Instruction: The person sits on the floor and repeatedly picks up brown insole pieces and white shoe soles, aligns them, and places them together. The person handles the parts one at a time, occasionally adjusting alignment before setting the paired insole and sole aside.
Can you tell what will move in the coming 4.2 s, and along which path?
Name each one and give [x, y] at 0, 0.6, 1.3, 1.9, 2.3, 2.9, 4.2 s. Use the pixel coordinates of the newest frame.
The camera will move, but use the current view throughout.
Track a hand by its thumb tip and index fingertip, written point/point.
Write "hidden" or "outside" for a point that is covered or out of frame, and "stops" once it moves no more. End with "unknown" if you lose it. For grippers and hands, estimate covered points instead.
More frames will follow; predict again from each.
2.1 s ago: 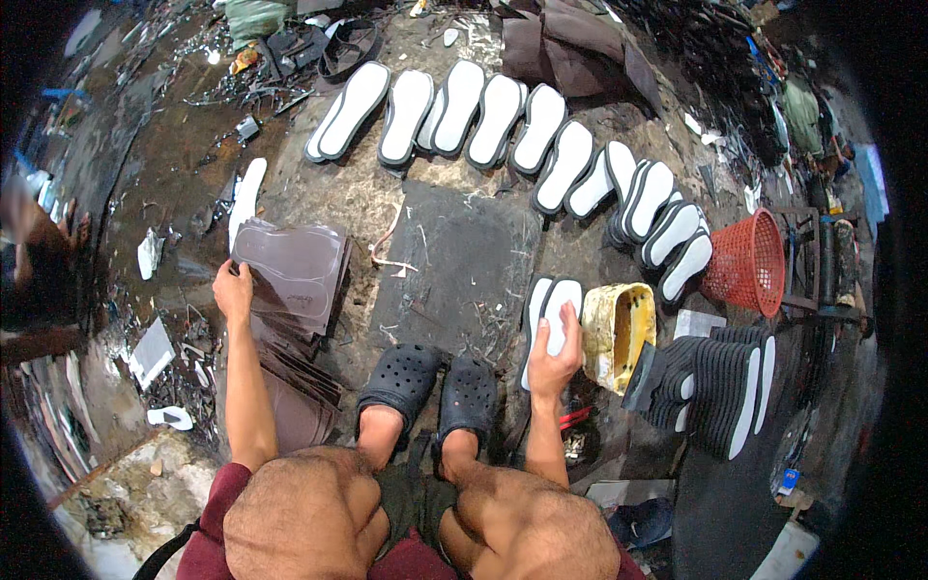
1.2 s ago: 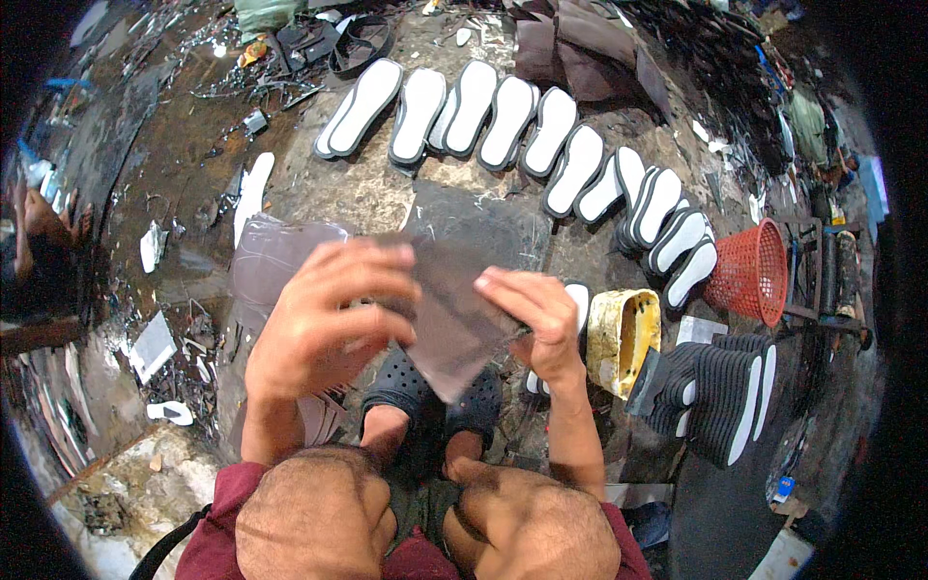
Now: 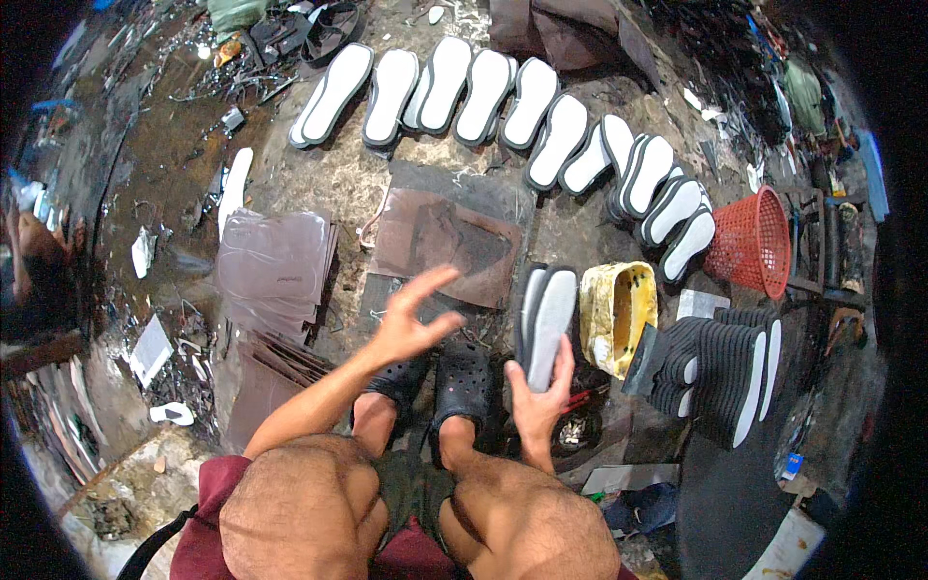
brown insole sheet: [447, 246] [447, 246] [450, 235] [449, 222] [449, 222] [449, 222] [489, 242]
black and white shoe sole: [552, 328] [503, 335] [581, 238] [448, 260] [443, 268] [445, 268] hidden
left hand: [453, 324]/[454, 274] [465, 372]/[494, 309] [428, 224]/[431, 227] [383, 241]/[381, 241] [379, 256]/[373, 249] [379, 254]/[374, 248] [421, 219]/[453, 239]
right hand: [513, 366]/[564, 337] [539, 351]/[561, 323] [637, 302]/[658, 272] [503, 287]/[519, 268] [495, 288]/[512, 271] [494, 290]/[514, 275] [490, 301]/[512, 262]

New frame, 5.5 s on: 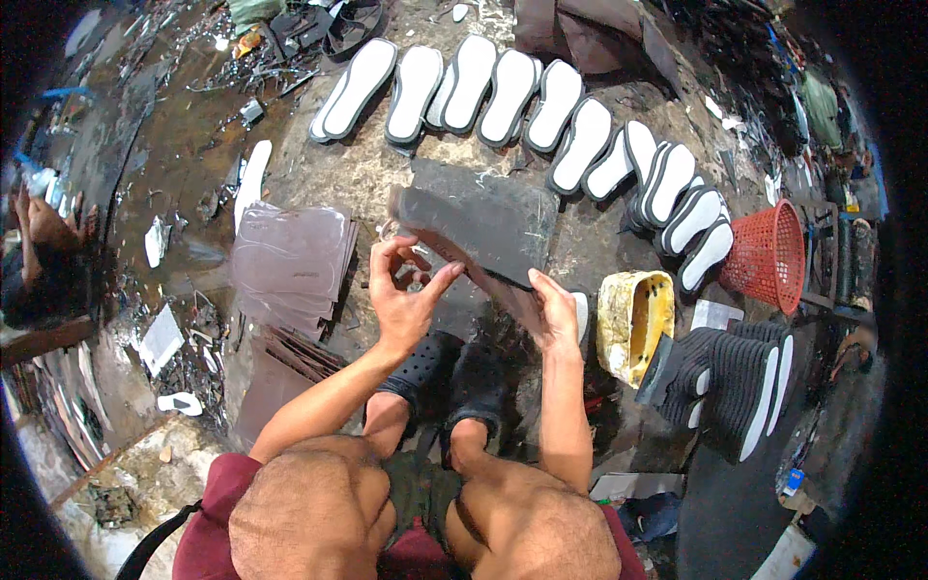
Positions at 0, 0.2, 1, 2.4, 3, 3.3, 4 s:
brown insole sheet: [471, 268] [476, 268] [478, 233] [456, 246] stops
black and white shoe sole: [471, 239] [476, 238] [482, 208] [458, 222] stops
black and white shoe sole: [580, 316] [580, 316] [581, 311] [453, 265] [456, 265] [462, 265] [458, 276]
left hand: [450, 266]/[417, 235] [449, 259]/[415, 241] [458, 246]/[471, 214] [390, 261]/[388, 256] [403, 283]/[428, 257] [415, 285]/[434, 259] [431, 293]/[445, 269]
right hand: [532, 274]/[527, 271] [540, 266]/[535, 262] [582, 312]/[601, 283] [517, 266]/[532, 249] [516, 266]/[531, 250] [515, 268]/[529, 256] [512, 266]/[540, 257]

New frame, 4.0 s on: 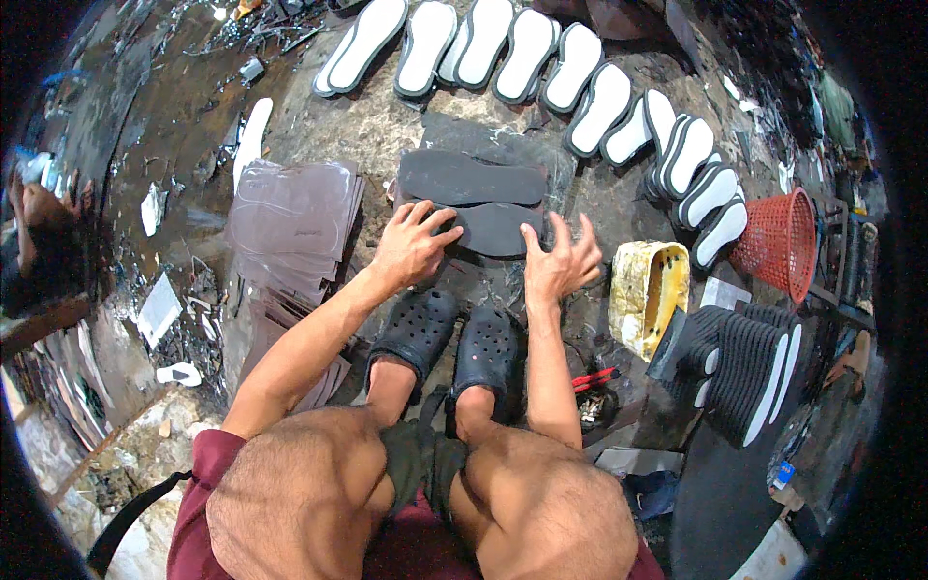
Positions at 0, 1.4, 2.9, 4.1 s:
brown insole sheet: [470, 204] [524, 189] [290, 348] [290, 348]
brown insole sheet: [294, 219] [294, 219] [295, 210] [510, 191]
left hand: [442, 251]/[458, 227] [492, 260]/[471, 196] [238, 209]/[228, 206] [460, 279]/[468, 264]
right hand: [528, 227]/[558, 219] [530, 254]/[558, 199] [527, 213]/[550, 180] [649, 169]/[697, 154]

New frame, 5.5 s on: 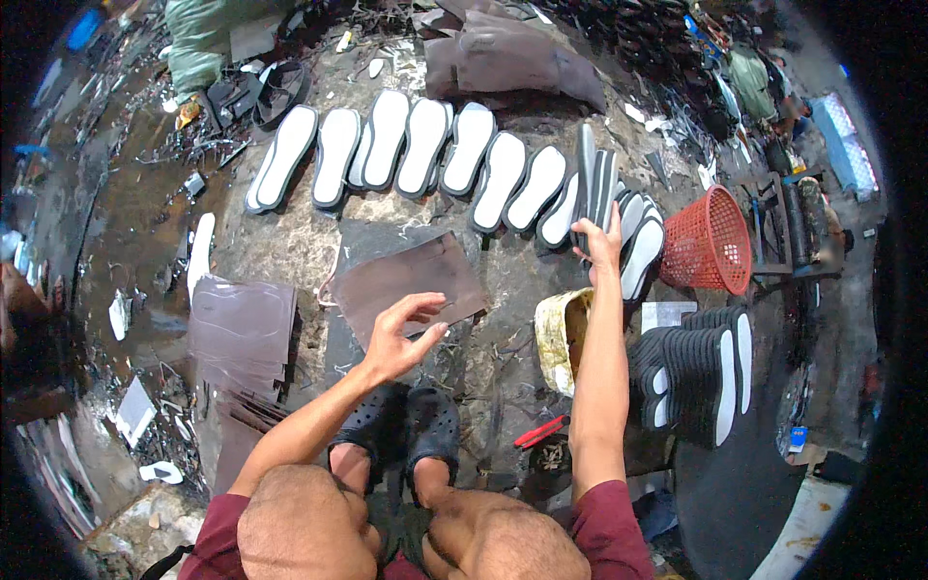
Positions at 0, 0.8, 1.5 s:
stack of black and white soles: [594, 188] [568, 189] [491, 230]
left hand: [441, 331]/[438, 301] [563, 205]/[541, 192] [447, 274]/[454, 241]
right hand: [573, 224]/[610, 200] [582, 221]/[593, 209] [509, 248]/[502, 223]

